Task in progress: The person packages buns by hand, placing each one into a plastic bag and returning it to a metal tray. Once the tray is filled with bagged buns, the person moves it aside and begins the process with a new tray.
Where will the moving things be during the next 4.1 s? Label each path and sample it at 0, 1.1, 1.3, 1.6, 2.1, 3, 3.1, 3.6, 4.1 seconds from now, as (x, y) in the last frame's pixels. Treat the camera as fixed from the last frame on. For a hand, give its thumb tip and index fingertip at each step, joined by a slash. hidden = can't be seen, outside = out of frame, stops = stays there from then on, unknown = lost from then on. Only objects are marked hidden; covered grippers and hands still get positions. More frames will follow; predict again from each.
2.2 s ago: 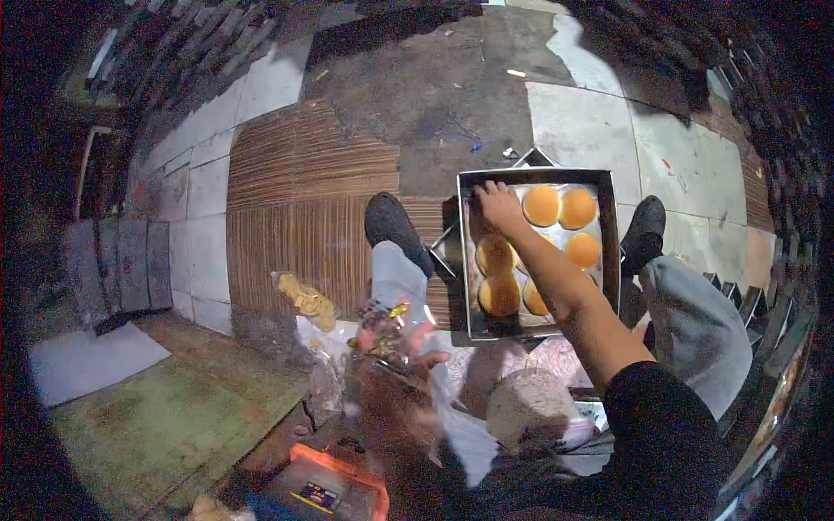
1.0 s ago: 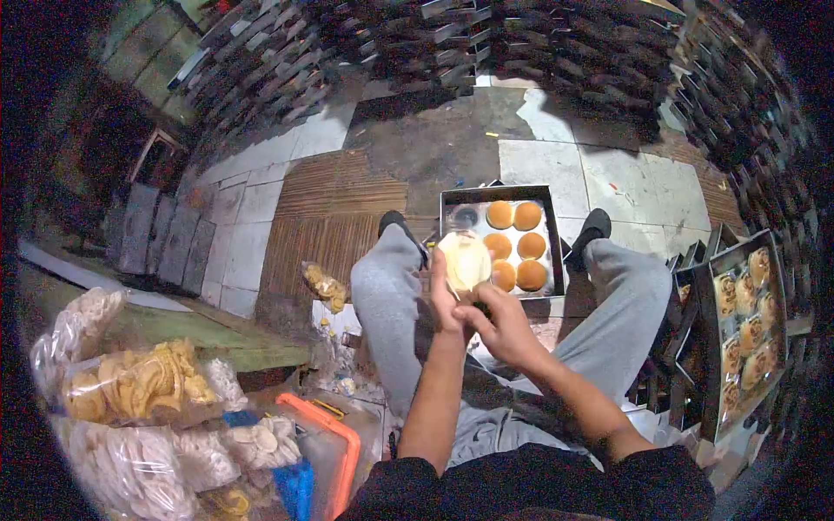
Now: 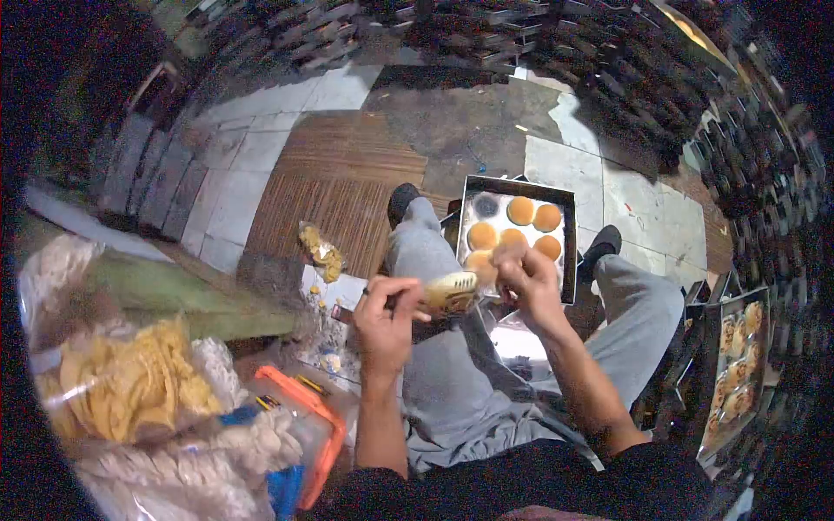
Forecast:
round golden bun: (447, 294) (423, 308) (436, 316) (479, 287) (485, 200) stops
round golden bun: (520, 210) (520, 210) (520, 210) (520, 210) (520, 210) (520, 210) (520, 210) (516, 207) (546, 249)
clear printed plastic bag: (447, 294) (423, 308) (436, 316) (479, 287) (485, 200) stops
clear printed plastic bag: hidden hidden hidden hidden hidden (533, 263) (502, 253) (423, 209) (454, 206)
left hand: (419, 291)/(413, 292) (412, 321)/(405, 335) (446, 330)/(432, 324) (504, 335)/(497, 317) (508, 362)/(505, 349) (542, 294)/(535, 263) (495, 251)/(496, 247) (403, 206)/(421, 202) (428, 200)/(443, 194)
right hand: (500, 262)/(496, 266) (469, 293)/(468, 307) (467, 297)/(459, 303) (491, 268)/(487, 266) (525, 321)/(527, 313) (526, 337)/(538, 281) (507, 321)/(517, 269) (510, 209)/(514, 195) (553, 236)/(552, 235)

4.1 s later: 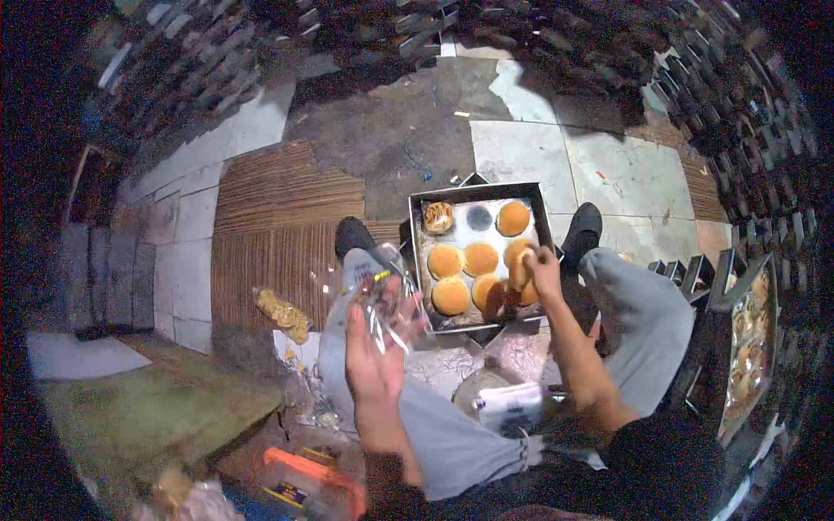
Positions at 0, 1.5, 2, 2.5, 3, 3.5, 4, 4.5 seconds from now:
round golden bun: (520, 268) (440, 395) (436, 432) (404, 407) (391, 399) (449, 324) (472, 215) (472, 215)
clear printed plastic bag: (387, 300) (435, 377) (434, 414) (406, 397) (391, 392) (448, 323) (472, 215) (472, 215)
left hand: (350, 309)/(371, 282) (396, 420)/(427, 386) (399, 463)/(396, 462) (370, 454)/(361, 457) (367, 461)/(358, 465) (473, 397)/(466, 374) (496, 416)/(496, 402) (515, 419)/(511, 411)
right hand: (525, 254)/(523, 251) (492, 434)/(489, 423) (481, 450)/(470, 444) (448, 389)/(450, 389) (430, 385)/(434, 386) (470, 334)/(464, 316) (496, 293)/(497, 282) (557, 412)/(551, 401)

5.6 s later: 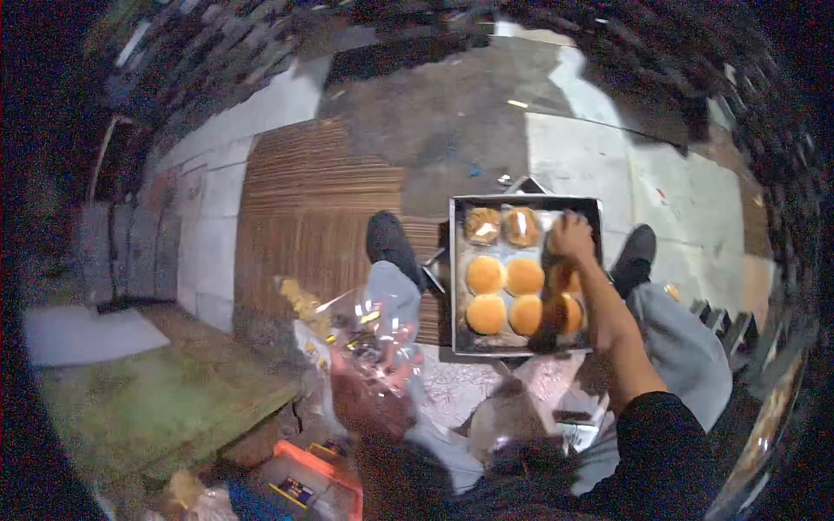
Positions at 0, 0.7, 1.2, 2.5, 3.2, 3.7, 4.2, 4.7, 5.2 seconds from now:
round golden bun: (564, 233) (485, 429) (467, 401) (454, 454) (444, 465) (422, 434) (525, 301) (519, 313) (519, 431)
clear printed plastic bag: (369, 332) (392, 288) (475, 311) (464, 390) (455, 406) (420, 405) (522, 297) (512, 294) (509, 386)
left hand: (331, 350)/(350, 318) (333, 387)/(367, 354) (418, 421)/(445, 390) (392, 519)/(393, 515) outside (422, 514)/(419, 504) (430, 486)/(411, 476) (368, 464)/(382, 445) outside
right hand: (555, 228)/(569, 216) (504, 488)/(509, 435) (479, 501)/(456, 499) (493, 496)/(494, 486) (450, 502)/(456, 490) (451, 453)/(449, 456) (538, 290)/(528, 294) (538, 402)/(561, 331) outside

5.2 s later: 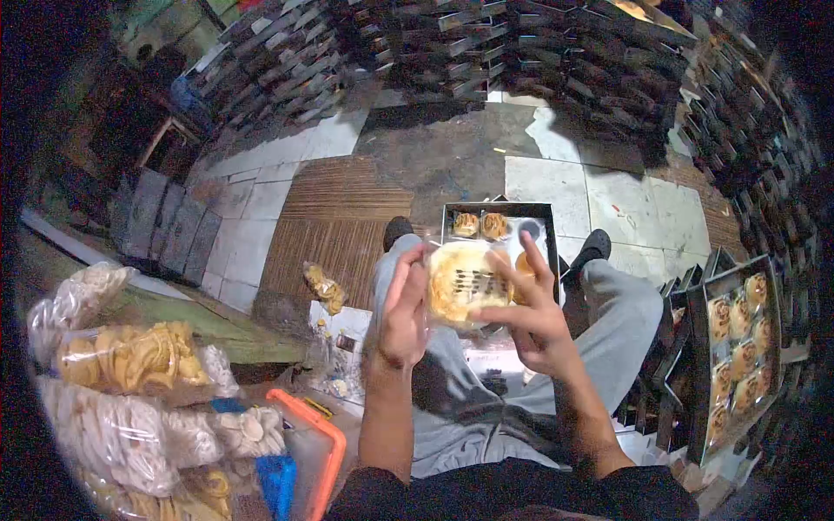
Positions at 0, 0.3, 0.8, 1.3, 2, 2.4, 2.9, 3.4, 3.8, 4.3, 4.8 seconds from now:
round golden bun: (468, 283) (469, 263) (476, 318) (418, 283) (420, 313) (461, 288) (526, 227) stops
clear printed plastic bag: (468, 283) (469, 263) (476, 318) (418, 283) (420, 313) (461, 288) (526, 227) stops
clear printed plastic bag: hidden hidden hidden hidden hidden hidden hidden (492, 335) (484, 282) (391, 245) (399, 241)
left hand: (409, 270)/(430, 242) (454, 291)/(425, 264) (436, 299)/(430, 299) (358, 275)/(349, 274) (383, 319)/(383, 323) (470, 339)/(465, 339) (478, 359)/(475, 356) (485, 339)/(485, 331) (497, 325)/(493, 292) (375, 233)/(382, 229) (383, 232)/(393, 226)
right hand: (497, 313)/(479, 301) (507, 303)/(495, 295) (511, 294)/(514, 292) (423, 255)/(423, 251) (432, 292)/(427, 305) (470, 264)/(465, 259) (506, 243)/(506, 238) (513, 342)/(507, 325) (467, 337)/(474, 282) (531, 254)/(539, 256) (522, 252)/(517, 253)

